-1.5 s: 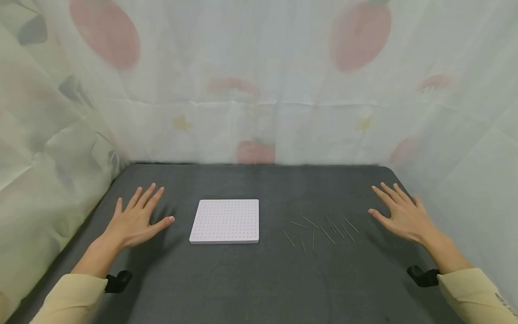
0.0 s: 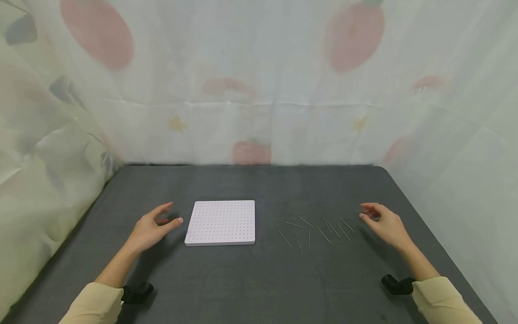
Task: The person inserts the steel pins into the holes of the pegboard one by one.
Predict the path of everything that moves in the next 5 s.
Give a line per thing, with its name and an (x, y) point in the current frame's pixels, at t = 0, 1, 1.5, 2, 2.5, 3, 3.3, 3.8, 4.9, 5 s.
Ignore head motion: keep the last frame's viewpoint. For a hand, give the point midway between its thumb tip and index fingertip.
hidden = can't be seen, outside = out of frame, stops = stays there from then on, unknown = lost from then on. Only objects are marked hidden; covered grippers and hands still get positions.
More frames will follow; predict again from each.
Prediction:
thin steel pin: (346, 225) (346, 225) (345, 223) (344, 223) (344, 223) (343, 223) (342, 223) (335, 214) (292, 197) (288, 196)
left hand: (169, 211) (182, 223) stops
right hand: (357, 212) (345, 223) (342, 225) (341, 225) (341, 225) (341, 225) (340, 224) (332, 214) (288, 194) (284, 193)

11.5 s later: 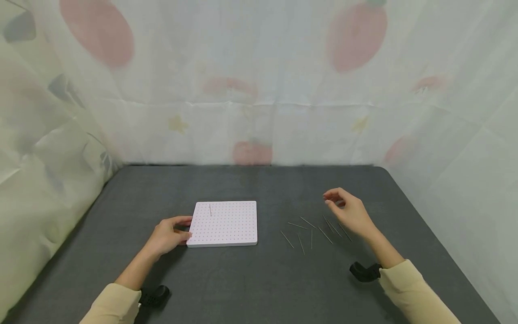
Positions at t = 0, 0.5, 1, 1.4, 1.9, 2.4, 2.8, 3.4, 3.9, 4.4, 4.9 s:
thin steel pin: (345, 233) (345, 233) (345, 233) (345, 233) (345, 232) (344, 230) (343, 231) (343, 230) (341, 226) (332, 216) (320, 210)
right hand: (321, 201) (341, 210) (343, 224) (340, 229) (339, 231) (340, 230) (340, 232) (340, 233) (338, 226) (329, 214) (317, 208)

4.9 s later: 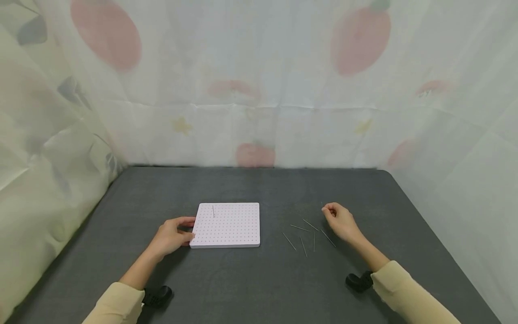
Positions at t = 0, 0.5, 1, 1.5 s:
thin steel pin: (322, 212) (308, 208) (292, 207) (276, 207)
right hand: (319, 211) (304, 205) (288, 202) (272, 202)

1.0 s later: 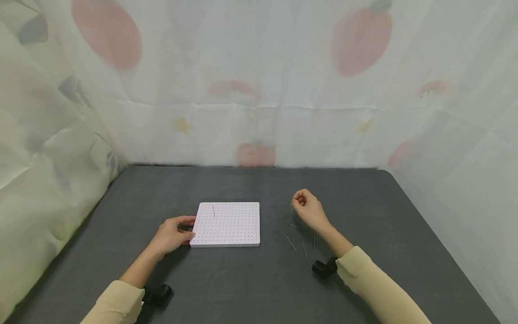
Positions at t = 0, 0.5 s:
thin steel pin: (292, 207) (276, 207)
right hand: (288, 201) (272, 202)

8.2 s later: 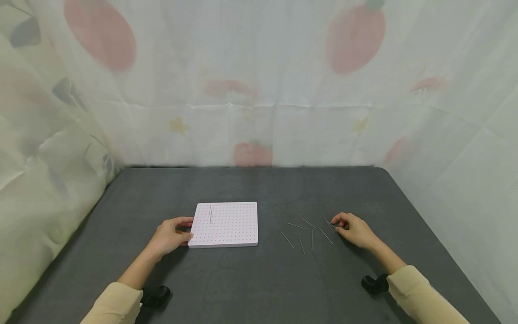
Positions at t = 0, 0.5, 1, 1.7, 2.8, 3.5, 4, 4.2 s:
thin steel pin: (336, 229) (334, 226) (333, 226) (335, 227) (313, 216) (290, 214) (274, 207) hidden
right hand: (331, 228) (331, 229) (331, 229) (332, 227) (309, 212) (285, 207) (269, 201) unknown

